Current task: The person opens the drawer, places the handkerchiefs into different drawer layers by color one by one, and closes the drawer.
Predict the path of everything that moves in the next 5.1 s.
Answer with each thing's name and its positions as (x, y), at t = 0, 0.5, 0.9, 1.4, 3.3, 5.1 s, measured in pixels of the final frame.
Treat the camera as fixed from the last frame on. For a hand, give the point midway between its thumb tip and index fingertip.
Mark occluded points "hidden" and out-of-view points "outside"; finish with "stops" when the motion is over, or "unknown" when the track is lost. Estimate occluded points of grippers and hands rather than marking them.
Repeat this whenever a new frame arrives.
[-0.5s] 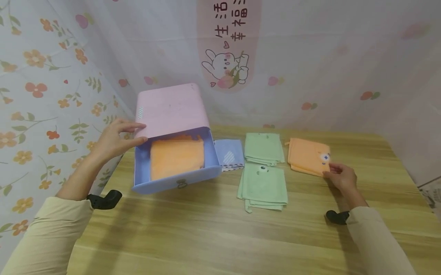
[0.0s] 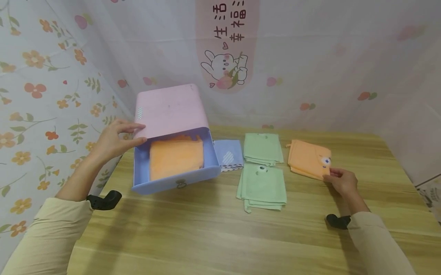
folded orange handkerchief: (309, 160) (310, 167) (310, 177) (311, 181) (309, 180) hidden
right hand: (330, 174) (331, 182) (333, 193) (334, 196) (328, 183) unknown

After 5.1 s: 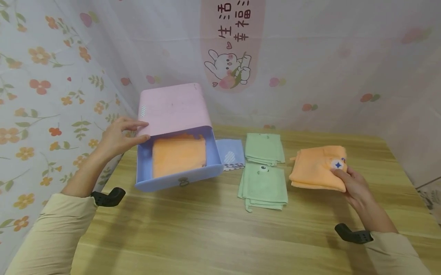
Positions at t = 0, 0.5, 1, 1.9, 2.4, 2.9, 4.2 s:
folded orange handkerchief: hidden hidden (308, 145) (266, 136) (237, 131) (213, 133) (182, 149)

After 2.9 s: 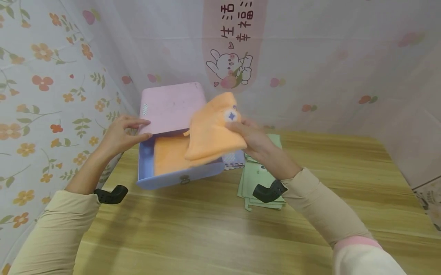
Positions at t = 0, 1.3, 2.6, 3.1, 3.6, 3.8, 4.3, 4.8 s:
folded orange handkerchief: (215, 131) (184, 148) stops
right hand: (227, 124) (193, 141) (205, 148) (204, 150) (204, 150) (205, 148) (207, 146) (210, 139)

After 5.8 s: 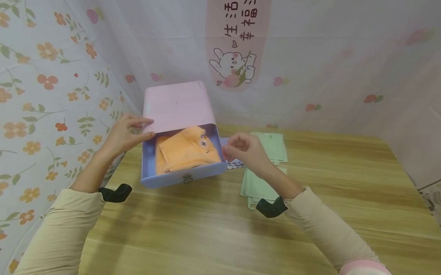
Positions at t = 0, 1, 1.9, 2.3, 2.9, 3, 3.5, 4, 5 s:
blue plastic drawer: (185, 173) (185, 173) (184, 173) (184, 174) (184, 173) (183, 173) (180, 165) (180, 155) (180, 140)
right hand: (227, 150) (198, 187) (186, 183) (187, 182) (186, 181) (185, 181) (181, 172) (180, 160) (179, 145)

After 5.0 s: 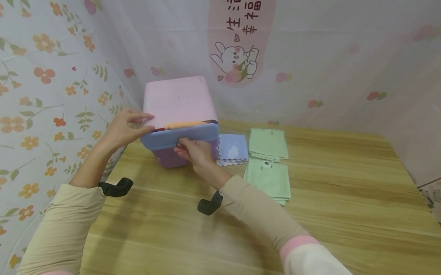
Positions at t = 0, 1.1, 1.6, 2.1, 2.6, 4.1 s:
right hand: (180, 142) (181, 139) (181, 140) (183, 141) (189, 148) (189, 151)

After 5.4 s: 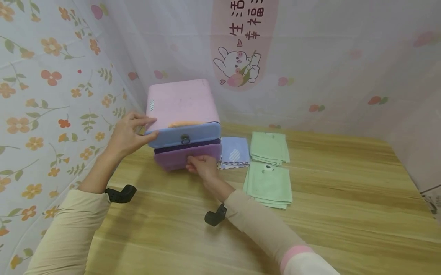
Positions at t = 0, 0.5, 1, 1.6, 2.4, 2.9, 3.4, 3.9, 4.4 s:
purple plastic drawer: (187, 157) (188, 159) (189, 161) (189, 164) (190, 168) stops
right hand: (190, 159) (192, 166) (194, 170) (195, 180) (195, 188) (195, 193) (197, 198) (215, 197) (248, 183)

